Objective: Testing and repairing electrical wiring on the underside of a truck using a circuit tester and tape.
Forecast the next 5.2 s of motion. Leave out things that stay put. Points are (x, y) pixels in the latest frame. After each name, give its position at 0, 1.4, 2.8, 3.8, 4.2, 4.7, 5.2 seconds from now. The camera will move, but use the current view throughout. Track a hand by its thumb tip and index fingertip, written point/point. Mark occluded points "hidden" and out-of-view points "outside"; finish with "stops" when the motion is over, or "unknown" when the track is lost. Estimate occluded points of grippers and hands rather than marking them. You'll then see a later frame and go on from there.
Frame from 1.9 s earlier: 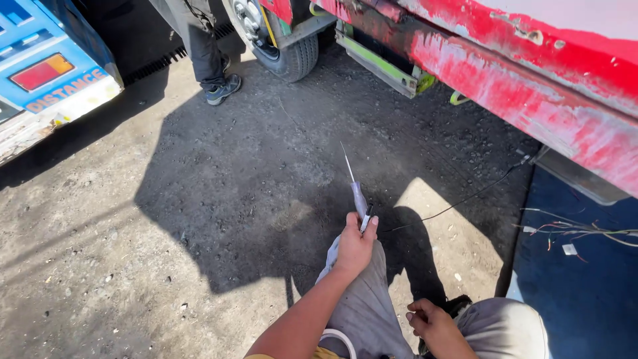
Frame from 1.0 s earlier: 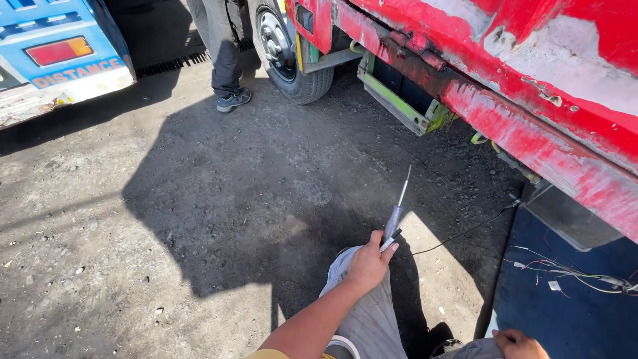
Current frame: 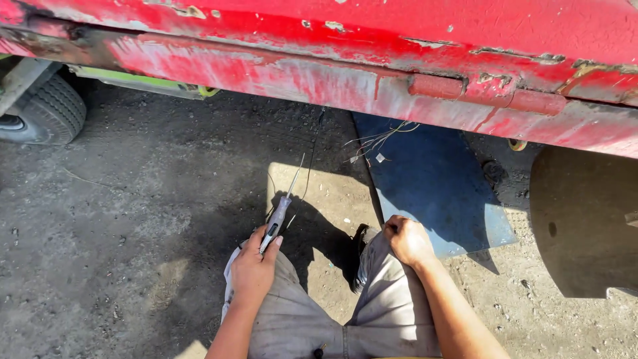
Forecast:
circuit tester probe with clear handle: (280, 211) (345, 220) (343, 216) (355, 214) (372, 207) stops
white marker with black cap: (266, 241) (305, 249) (298, 249) (309, 251) (322, 256) stops
left hand: (276, 243)/(266, 228) (300, 253)/(301, 239) (294, 252)/(297, 238) (307, 253)/(305, 244) (316, 258)/(319, 252) stops
right hand: (389, 231)/(387, 230) (378, 180)/(363, 174) (366, 186)/(369, 177) (379, 174)/(372, 174) (377, 172)/(376, 163) (375, 172)/(372, 163) (375, 176)/(373, 171)

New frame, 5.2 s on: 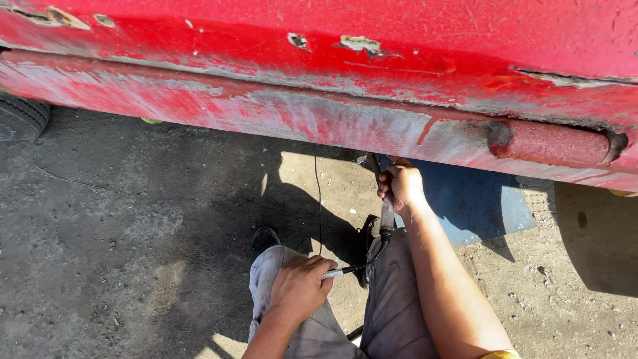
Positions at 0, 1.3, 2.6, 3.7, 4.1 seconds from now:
circuit tester probe with clear handle: (387, 209) (367, 248) (293, 260) (155, 46) (123, 72)
white marker with black cap: (334, 273) (327, 273) (252, 301) (241, 344) outside
left hand: (328, 275)/(331, 267) (320, 277)/(321, 273) (245, 311)/(242, 302) (305, 327)/(303, 324) (232, 349)/(224, 341)
right hand: (392, 167)/(389, 160) (356, 198)/(349, 197) (285, 254)/(279, 235) (135, 29)/(135, 36) (113, 60)/(110, 69)

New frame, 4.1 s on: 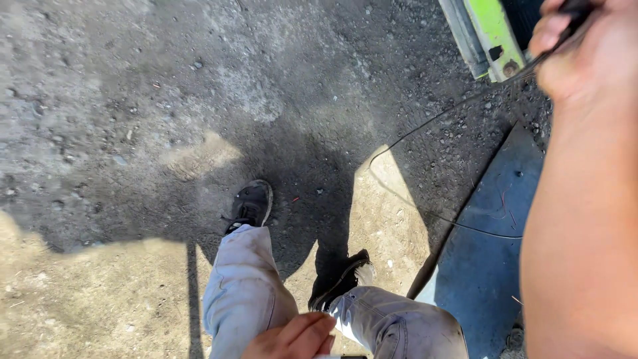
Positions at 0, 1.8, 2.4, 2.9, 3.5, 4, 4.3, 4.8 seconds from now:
circuit tester probe with clear handle: (576, 12) hidden outside outside outside outside outside outside
white marker with black cap: (334, 357) (390, 320) (374, 311) (402, 320) (398, 323) (389, 313) (392, 327) (400, 339)
left hand: (330, 333)/(331, 319) (373, 328)/(368, 318) (371, 321)/(370, 310) (411, 340)/(385, 315) (397, 335)/(384, 311) (380, 312)/(375, 299) (387, 326)/(380, 313) (400, 346)/(393, 323)

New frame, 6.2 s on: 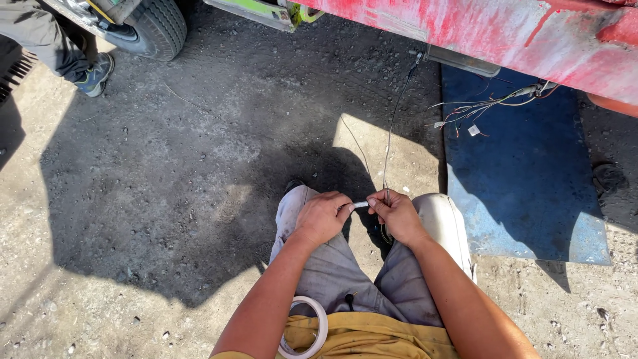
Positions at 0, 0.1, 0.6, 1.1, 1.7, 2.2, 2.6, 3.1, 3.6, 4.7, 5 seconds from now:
circuit tester probe with clear handle: (387, 219) (386, 221) (390, 223) (400, 215) (454, 243) (571, 244) (595, 211) (583, 195) (579, 192) (576, 183) outside
white marker with black cap: (361, 204) (359, 205) (357, 201) (332, 180) (328, 180) (334, 183) stops
left hand: (348, 208)/(348, 208) (347, 207)/(347, 208) (348, 206)/(345, 205) (329, 193)/(323, 192) (324, 193)/(318, 189) (329, 195)/(323, 190) stops
right hand: (372, 202)/(369, 202) (372, 201)/(369, 201) (386, 187)/(381, 191) (431, 172)/(403, 183) (510, 196)/(468, 202) (611, 215)/outside outside outside (636, 150)/outside (623, 142)/outside outside

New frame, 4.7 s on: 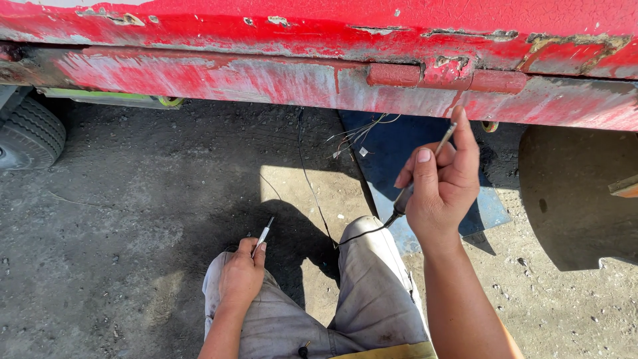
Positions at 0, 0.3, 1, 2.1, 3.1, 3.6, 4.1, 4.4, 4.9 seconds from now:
circuit tester probe with clear handle: (412, 186) (491, 131) (491, 114) (308, 245) (302, 258) (297, 265) (294, 265) (292, 264) (318, 269)
white marker with black cap: (263, 235) (262, 237) (262, 236) (261, 247) (261, 255) (264, 259) (254, 261) (257, 260) (274, 261)
left hand: (261, 249)/(254, 246) (260, 250)/(254, 246) (260, 249)/(254, 246) (271, 249)/(279, 253) (276, 259)/(280, 261) (280, 267)/(282, 266) (271, 268)/(273, 266) (273, 268)/(275, 268) (292, 273)/(290, 271)
right hand: (426, 150)/(458, 110) (467, 97)/(480, 90) (468, 77)/(479, 74) (299, 246)/(299, 235) (286, 261)/(282, 260) (288, 269)/(292, 269) (281, 269)/(289, 272) (284, 271)/(291, 271) (305, 270)/(306, 272)

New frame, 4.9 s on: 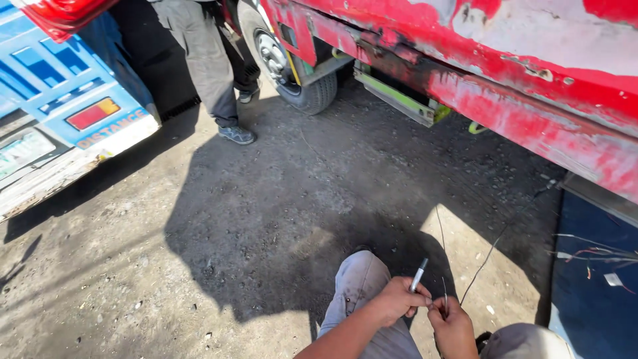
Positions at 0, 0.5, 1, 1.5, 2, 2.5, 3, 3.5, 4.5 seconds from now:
circuit tester probe with clear handle: (447, 319) (446, 314) (447, 308) (443, 309) (442, 307) (441, 303) (435, 302) (435, 303) (448, 297)
left hand: (426, 302)/(425, 299) (425, 305)/(425, 297) (426, 306)/(427, 307) (424, 305)/(424, 307) (422, 303)/(424, 304) (418, 302)/(418, 306) (420, 295)/(421, 298) (419, 295)/(422, 297) (417, 291)/(419, 287)
right hand: (432, 310)/(432, 312) (432, 311)/(434, 315) (432, 306)/(433, 311) (431, 309)/(433, 312) (430, 306)/(432, 309) (427, 306)/(427, 302) (426, 300)/(427, 299) (428, 301)/(428, 301) (442, 293)/(442, 293)

